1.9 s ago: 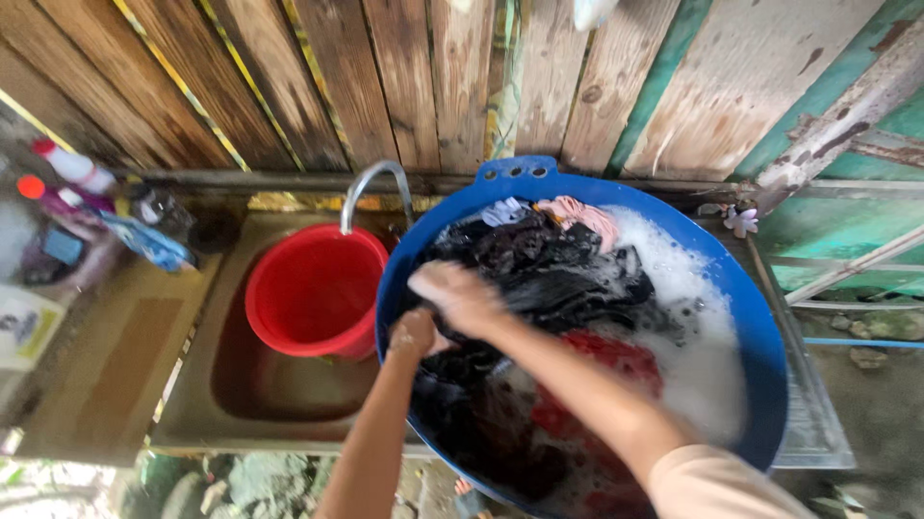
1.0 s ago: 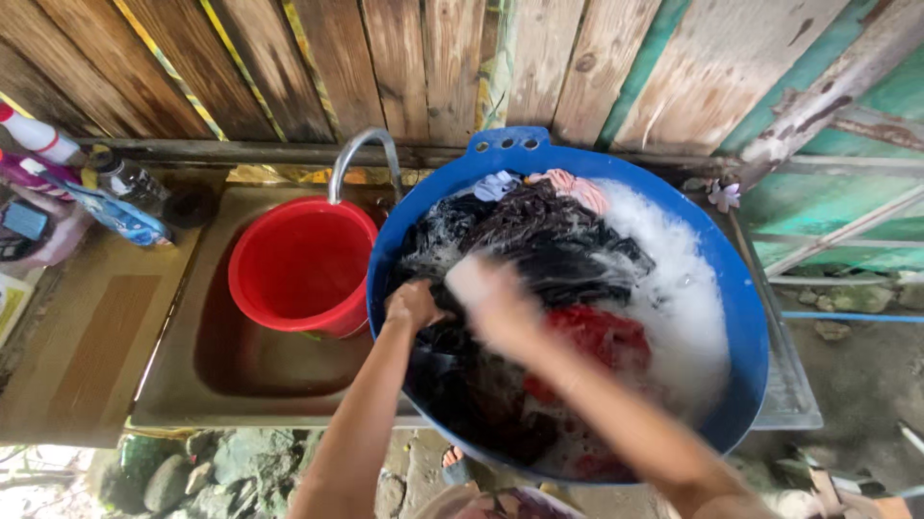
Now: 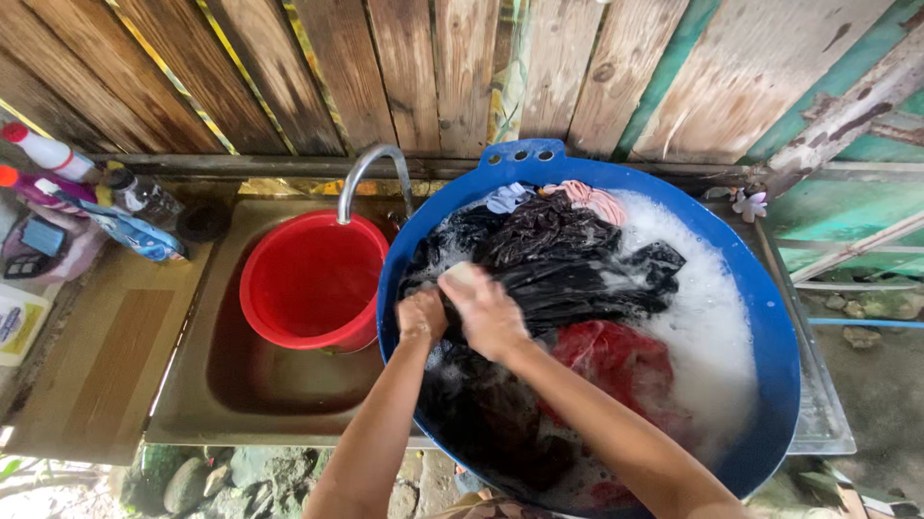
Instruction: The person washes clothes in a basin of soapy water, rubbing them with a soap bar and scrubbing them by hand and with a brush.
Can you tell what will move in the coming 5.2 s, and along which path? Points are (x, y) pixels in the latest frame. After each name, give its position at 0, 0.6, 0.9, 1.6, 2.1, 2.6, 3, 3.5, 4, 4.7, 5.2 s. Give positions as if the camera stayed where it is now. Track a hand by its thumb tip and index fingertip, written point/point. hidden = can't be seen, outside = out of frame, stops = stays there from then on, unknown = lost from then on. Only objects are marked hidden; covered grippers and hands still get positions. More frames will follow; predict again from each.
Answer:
white scrub brush: (461, 278) (485, 281) (540, 274) (504, 277) (507, 278) (482, 274) (500, 268) (656, 290) (664, 284) (611, 277) (589, 269)
black garment: (556, 293) (569, 292) (502, 303) (558, 292) (564, 292) (561, 287) (567, 293) (557, 290) (602, 268) (592, 262) (563, 320)
left hand: (437, 310)/(433, 302) (434, 308)/(432, 298) (433, 310)/(431, 300) (430, 305)/(428, 295) (434, 309)/(432, 298) (432, 308)/(427, 299) (428, 308)/(426, 299) (470, 330)/(480, 267) (596, 245)/(602, 214) (577, 316)/(553, 262) (531, 288)/(518, 264)
right hand: (513, 291)/(489, 263) (505, 304)/(478, 263) (545, 297)/(528, 266) (529, 300)/(502, 264) (530, 301)/(492, 268) (487, 286)/(478, 268) (522, 308)/(547, 264) (640, 321)/(652, 270) (658, 296)/(650, 288) (619, 302)/(628, 257) (565, 296)/(566, 268)

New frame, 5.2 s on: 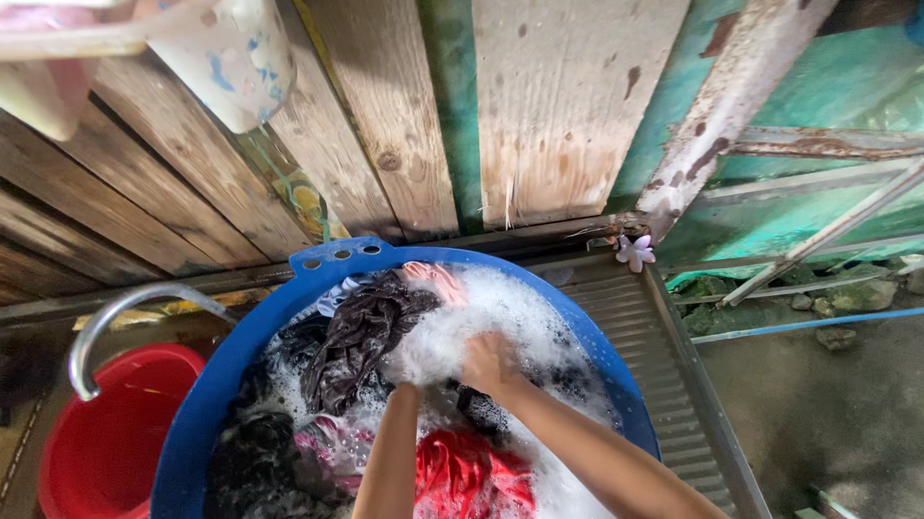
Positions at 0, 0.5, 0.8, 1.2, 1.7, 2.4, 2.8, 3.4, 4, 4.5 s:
white scrub brush: (463, 358) (451, 347) (501, 339) (625, 341) (505, 474) (439, 388) (430, 353) (463, 390) (356, 400) (464, 361)
black garment: (474, 399) (456, 329) (463, 355) (523, 344) (460, 517) (421, 421) (415, 410) (436, 414) (352, 427) (425, 402)
left hand: (441, 362)/(425, 337) (430, 360)/(420, 351) (444, 328)/(439, 328) (483, 337)/(498, 315) outside/(393, 477) (412, 378)/(407, 343) (413, 378)/(403, 358) (455, 468)/(403, 386) (318, 444)/(324, 410) (337, 430)/(338, 422)
right hand: (465, 376)/(467, 341) (475, 354)/(470, 328) (503, 378)/(519, 333) (597, 345)/(596, 358) outside/(523, 438) (464, 416)/(455, 367) (451, 373)/(446, 347) (484, 402)/(477, 372) (357, 426)/(370, 367) (442, 398)/(451, 345)

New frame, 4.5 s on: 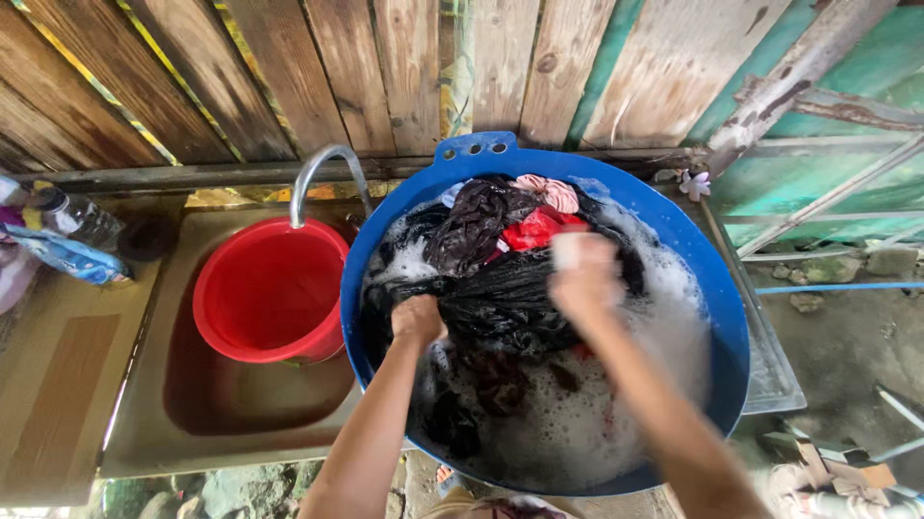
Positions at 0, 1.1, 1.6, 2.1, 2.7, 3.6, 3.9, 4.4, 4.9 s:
white scrub brush: (573, 252) (459, 281) (484, 300) (464, 305) (499, 278) (451, 285) (620, 241) (592, 249) (585, 263)
black garment: (513, 300) (552, 295) (556, 295) (548, 296) (555, 291) (553, 297) (525, 301) (512, 293) (509, 292)
left hand: (432, 320)/(429, 315) (440, 330)/(435, 321) (446, 325)/(440, 314) (448, 318)/(440, 317) (442, 337)/(436, 318) (430, 324)/(416, 313) (417, 330)/(412, 300) (416, 318)/(406, 295) (415, 321)/(408, 291)
right hand: (549, 285)/(563, 238) (477, 307)/(478, 268) (505, 326)/(505, 292) (497, 326)/(495, 297) (513, 314)/(491, 283) (480, 315)/(479, 269) (602, 260)/(592, 226) (583, 274)/(594, 229) (582, 287)/(569, 247)

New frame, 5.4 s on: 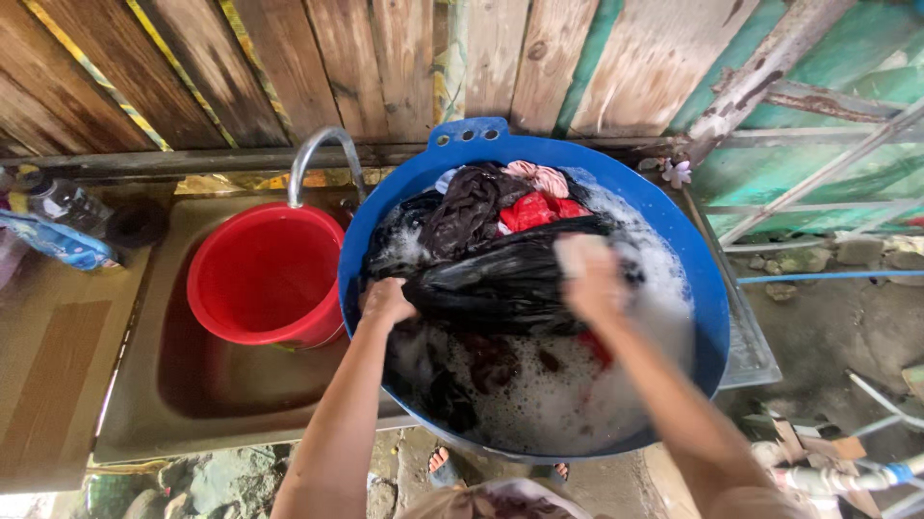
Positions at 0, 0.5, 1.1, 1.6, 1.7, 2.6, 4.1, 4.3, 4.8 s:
white scrub brush: (576, 254) (552, 257) (620, 246) (512, 224) stops
black garment: (498, 284) (492, 289) (522, 287) (530, 298) (531, 302) (560, 330) (496, 272) (512, 287) (553, 340)
left hand: (411, 314)/(404, 284) (415, 311)/(408, 283) (424, 320)/(415, 286) (449, 343)/(438, 318) (463, 345)/(464, 322) (522, 356)/(498, 272) (471, 285)/(469, 259) (482, 292)/(481, 260) (563, 371)/(531, 306)
right hand: (576, 275)/(567, 237) (550, 277)/(554, 241) (600, 272)/(607, 222) (546, 295)/(522, 244) (565, 327)/(541, 256) (605, 294)/(592, 271) (529, 279)/(519, 239) (544, 312)/(532, 254) (577, 380)/(568, 334)

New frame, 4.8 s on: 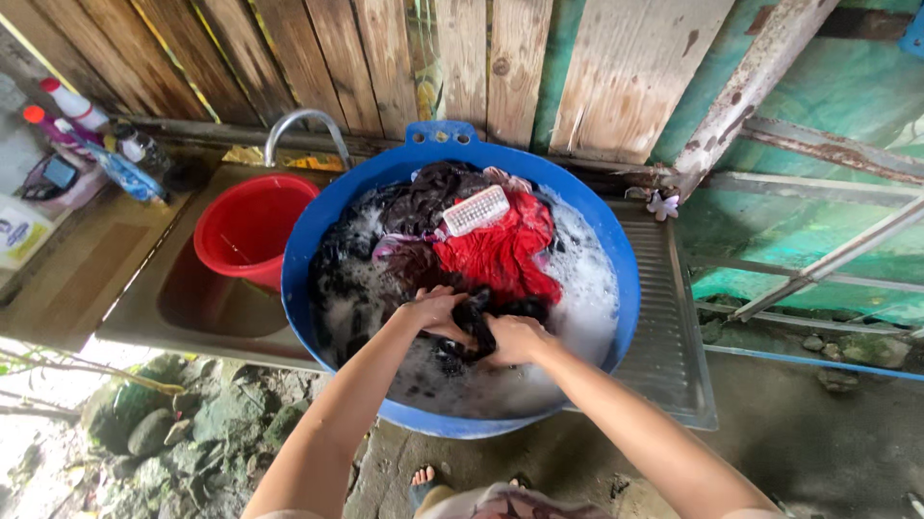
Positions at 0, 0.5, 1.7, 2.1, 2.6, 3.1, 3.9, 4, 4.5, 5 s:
black garment: (472, 324) (438, 346) (429, 348) (454, 372) (457, 373) (449, 360) (451, 352) (451, 344) (451, 326) (479, 304)
left hand: (469, 352)/(466, 292) (452, 339)/(443, 344) (427, 294)/(417, 294) (483, 347)/(476, 341) (480, 332)/(455, 297) (448, 281)/(450, 284) (457, 275)/(455, 279) (467, 296)/(447, 288) (448, 291)/(460, 280) (428, 278)/(441, 276)
right hand: (483, 366)/(491, 324) (468, 342)/(455, 318) (443, 299)/(451, 306) (467, 299)/(467, 295) (503, 273)/(501, 286) (433, 275)/(439, 279) (475, 276)/(477, 285) (498, 279)/(500, 276) (453, 307)/(457, 292) (522, 217)/(536, 204)

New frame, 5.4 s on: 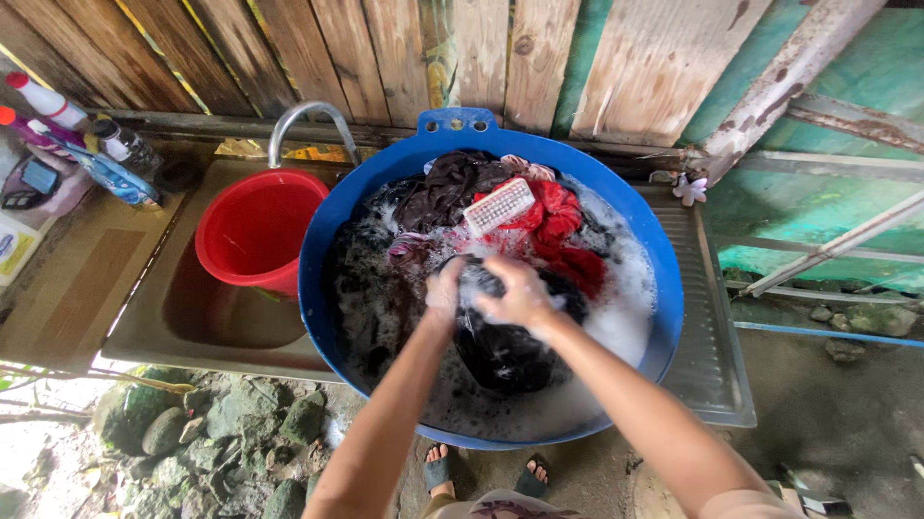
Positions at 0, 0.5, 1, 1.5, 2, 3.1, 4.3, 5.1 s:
black garment: (508, 329) (488, 327) (476, 318) (477, 304) (498, 336) (523, 304) (486, 310) (470, 304)
left hand: (447, 254)/(461, 255) (475, 376)/(463, 289) (475, 306)/(461, 267) (477, 285)/(458, 237) (473, 355)/(475, 329) (505, 319)/(494, 289) (440, 283)/(446, 286) (446, 255)/(446, 257)
right hand: (481, 299)/(484, 275) (510, 375)/(478, 300) (504, 284)/(503, 280) (498, 270)/(488, 244) (517, 325)/(501, 314) (576, 261)/(572, 228) (517, 298)/(506, 260) (502, 275)/(500, 249)

